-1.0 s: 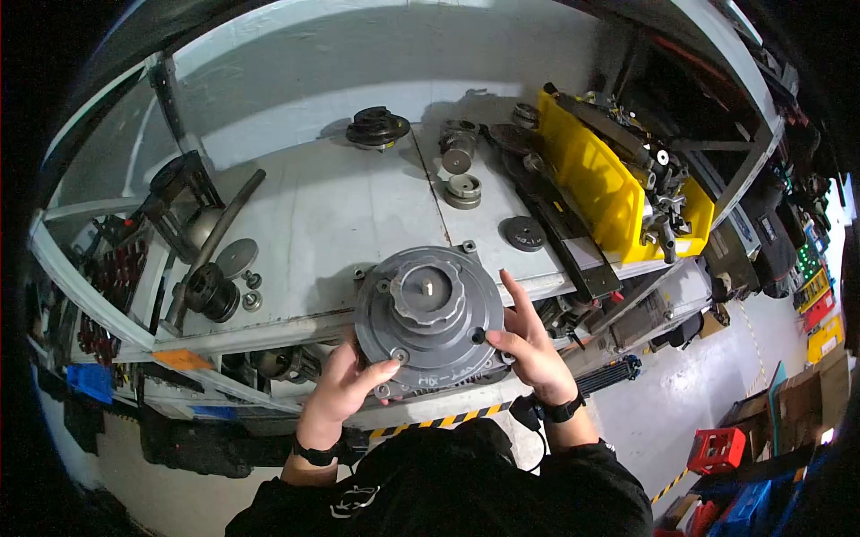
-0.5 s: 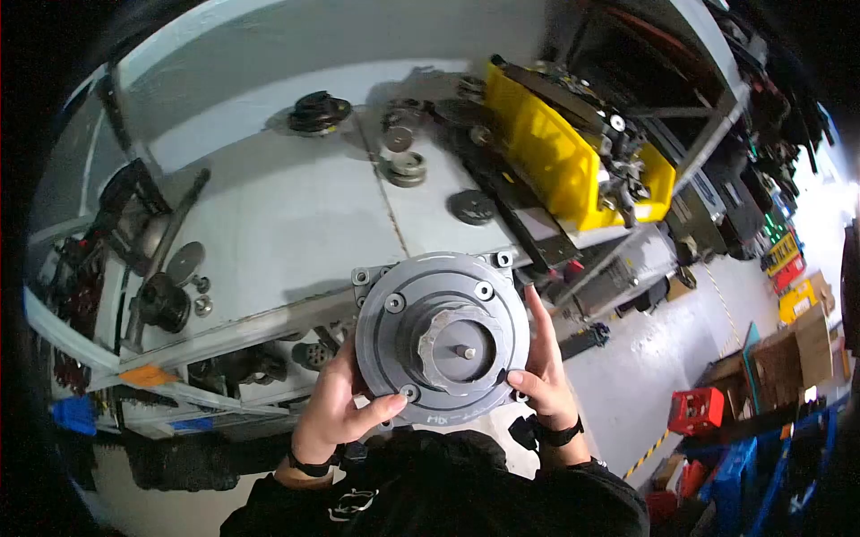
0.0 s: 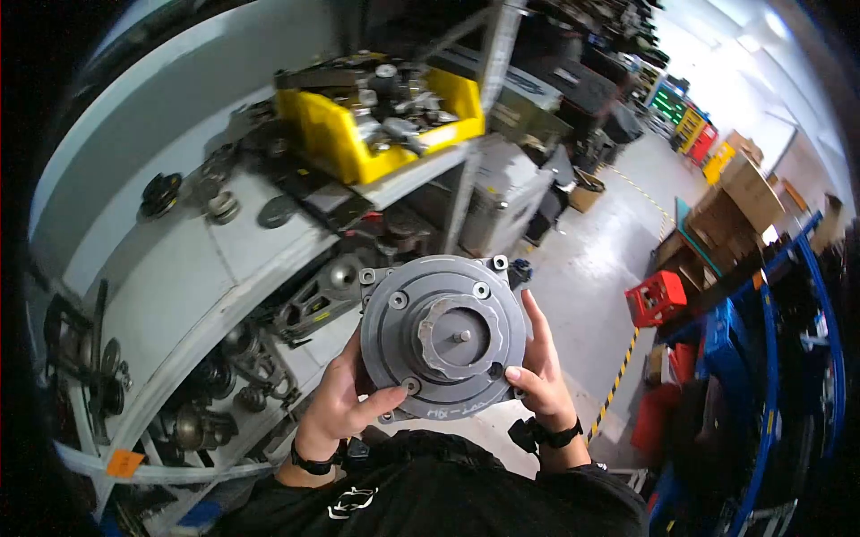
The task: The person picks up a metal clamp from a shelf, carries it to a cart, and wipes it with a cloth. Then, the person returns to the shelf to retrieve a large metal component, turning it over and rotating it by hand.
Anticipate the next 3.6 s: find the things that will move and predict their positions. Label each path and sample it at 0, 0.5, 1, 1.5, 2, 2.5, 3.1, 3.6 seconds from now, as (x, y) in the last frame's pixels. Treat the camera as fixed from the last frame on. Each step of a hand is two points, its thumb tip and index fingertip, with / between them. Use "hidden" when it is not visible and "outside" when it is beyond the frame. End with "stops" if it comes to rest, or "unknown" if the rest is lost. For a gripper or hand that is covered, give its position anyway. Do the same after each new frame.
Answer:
large round silver metal component: (442, 337) (629, 373) (668, 329) (688, 250) (692, 217) (686, 182) (677, 154) (678, 149)
left hand: (404, 394)/(389, 319) (607, 403)/(600, 356) (656, 337)/(650, 315) (681, 248)/(674, 239) (687, 212)/(681, 207) (684, 179)/(679, 175) (673, 149)/(671, 150) (674, 146)/(673, 146)
right hand: (508, 372)/(530, 292) (654, 407)/(672, 363) (681, 361)/(694, 341) (700, 271)/(704, 267) (702, 233)/(705, 233) (695, 194)/(698, 193) (683, 162)/(687, 165) (684, 155)/(687, 158)

